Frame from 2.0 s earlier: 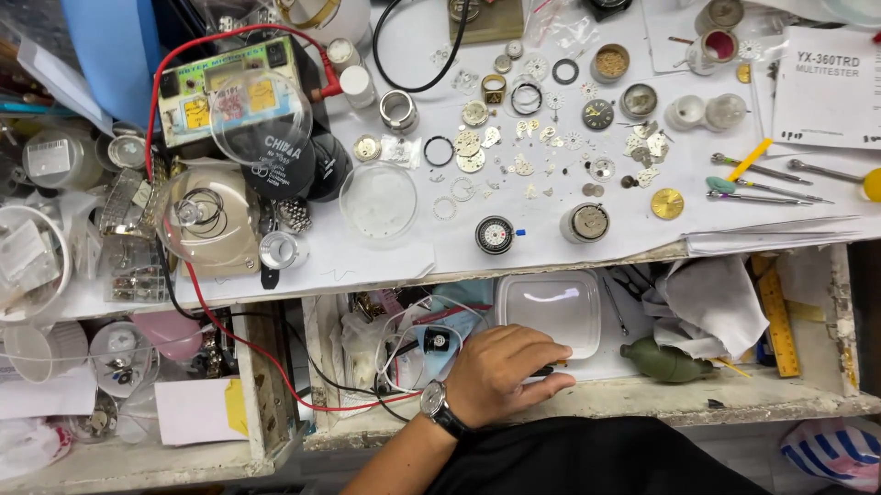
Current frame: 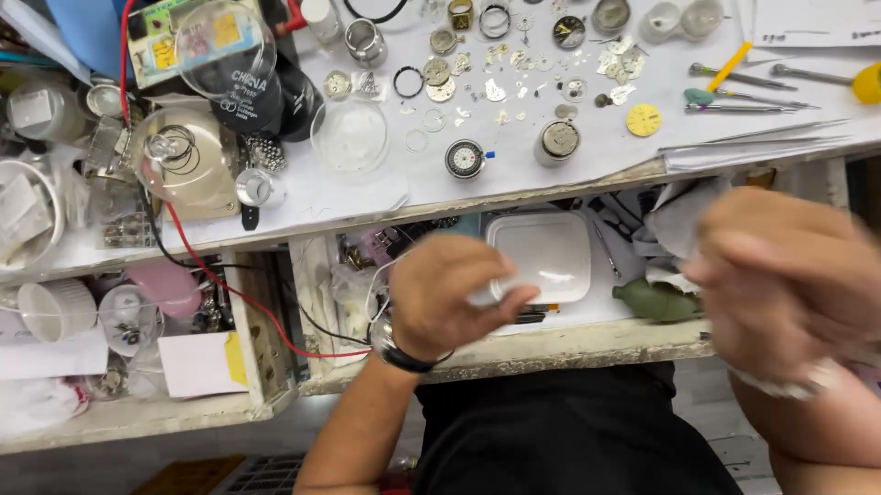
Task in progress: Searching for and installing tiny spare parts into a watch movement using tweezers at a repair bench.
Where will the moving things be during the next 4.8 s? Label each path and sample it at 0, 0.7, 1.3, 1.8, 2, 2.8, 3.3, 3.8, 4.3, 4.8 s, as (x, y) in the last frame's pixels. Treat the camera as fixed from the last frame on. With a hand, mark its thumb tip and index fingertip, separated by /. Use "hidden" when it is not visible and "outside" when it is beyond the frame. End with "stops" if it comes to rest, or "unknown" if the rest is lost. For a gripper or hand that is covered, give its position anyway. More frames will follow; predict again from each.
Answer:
steel tweezers: (750, 135) (750, 135) (750, 135) (750, 135) (750, 135) (761, 143) (803, 147) (785, 139) (780, 146) (749, 179)
left hand: (539, 284)/(510, 259) (493, 161)/(455, 111) (497, 160)/(463, 121) (501, 156)/(468, 117) (499, 154)/(468, 117) (501, 154)/(472, 114) stops
right hand: (749, 275)/(722, 260) (553, 211)/(548, 207) (545, 214)/(537, 207) (547, 214)/(540, 206) (549, 211)/(539, 207) (774, 134)/(773, 124) (754, 142)/(768, 130) (738, 125)/(742, 125) (735, 135)/(741, 128) (712, 171)/(722, 155)

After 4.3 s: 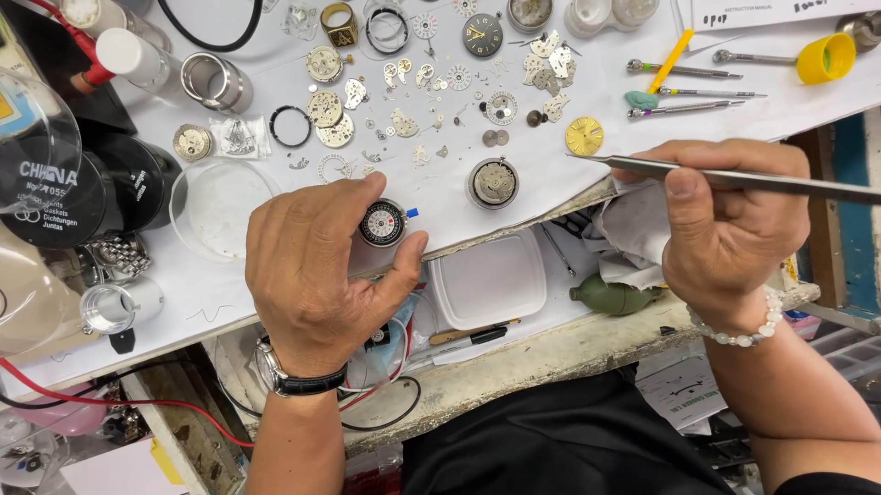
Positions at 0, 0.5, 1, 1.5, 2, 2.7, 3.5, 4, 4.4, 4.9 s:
steel tweezers: (732, 179) (697, 205) (649, 227) (664, 227) (654, 239) (646, 241) (632, 226) (625, 234) stops
right hand: (683, 172)/(686, 154) (658, 201)/(666, 179) (623, 221)/(641, 212) (639, 225)/(652, 210) (626, 232)/(636, 208) (619, 235)/(619, 227) (615, 228)/(616, 218) (608, 210)/(606, 212) (606, 213)/(603, 212) (607, 219)/(605, 211)

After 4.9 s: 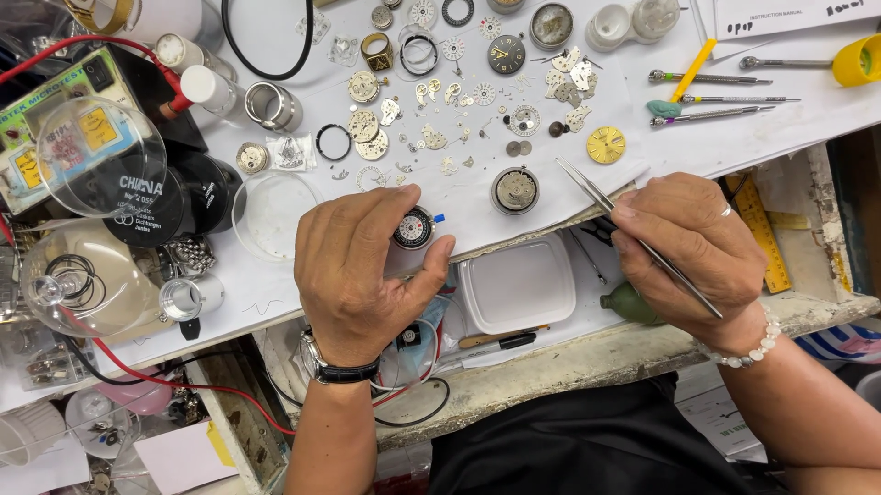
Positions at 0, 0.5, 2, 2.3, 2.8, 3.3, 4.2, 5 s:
steel tweezers: (639, 239) (677, 237) (618, 179) (621, 185) (614, 188) (602, 184) (594, 175) (488, 242)
left hand: (444, 226)/(411, 198) (441, 232)/(410, 200) (434, 233)/(380, 190) (443, 248)/(354, 190) (442, 249)/(340, 192) (439, 248)/(335, 191) (436, 261)/(290, 201) (440, 271)/(295, 197)
right hand: (624, 223)/(620, 216) (645, 223)/(656, 202) (592, 161)/(606, 151) (593, 171)/(612, 159) (586, 171)/(599, 161) (571, 167)/(584, 159) (563, 159)/(572, 151) (488, 239)/(481, 238)

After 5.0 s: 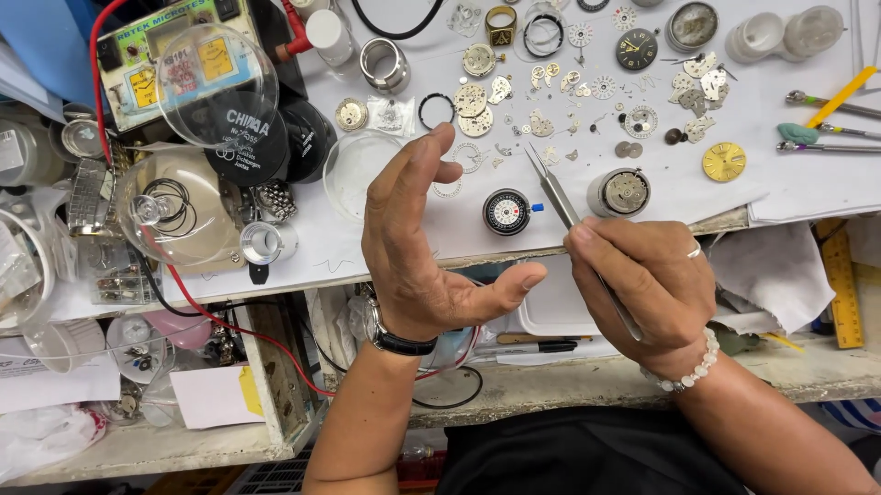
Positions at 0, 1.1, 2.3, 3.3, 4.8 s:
steel tweezers: (584, 242) (780, 261) (744, 265) (733, 277) (729, 277)
left hand: (545, 263)/(428, 161) (546, 265)/(438, 151) (544, 262)/(450, 151) (547, 258)/(475, 158) (544, 256)/(478, 160)
right hand: (580, 239)/(580, 236) (771, 244)/(781, 248) (719, 243)/(736, 242) (712, 260)/(717, 253) (708, 259)/(711, 251)

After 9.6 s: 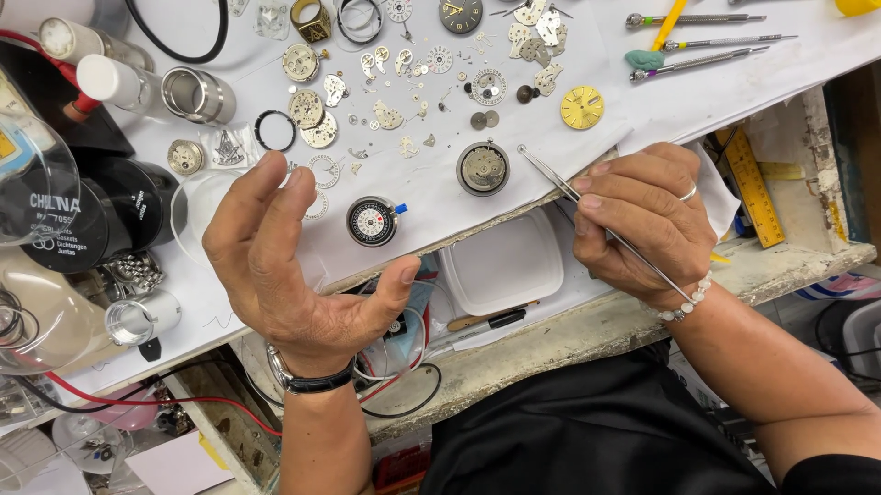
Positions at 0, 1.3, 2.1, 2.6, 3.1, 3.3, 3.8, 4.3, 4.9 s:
steel tweezers: (608, 227) (611, 229) (610, 228) (609, 226) (608, 225) (610, 226) (621, 228) (683, 263) (693, 329)
tiny watch wheel: (522, 148) (522, 148) (522, 148) (522, 148) (522, 148) (522, 148) (526, 148) (548, 197) (542, 260)
left hand: (409, 258)/(297, 183) (413, 259)/(301, 183) (412, 257)/(300, 180) (413, 255)/(302, 179) (413, 253)/(302, 178) (413, 254)/(303, 179) (418, 262)/(305, 182) (553, 283)/(488, 236) (566, 306)/(505, 250)
right hand: (586, 205)/(585, 206) (587, 204)/(585, 205) (585, 203)/(583, 203) (585, 202)/(581, 202) (586, 199)/(582, 202) (587, 199)/(584, 201) (595, 199)/(594, 204) (644, 247)/(656, 234) (653, 315)/(660, 305)

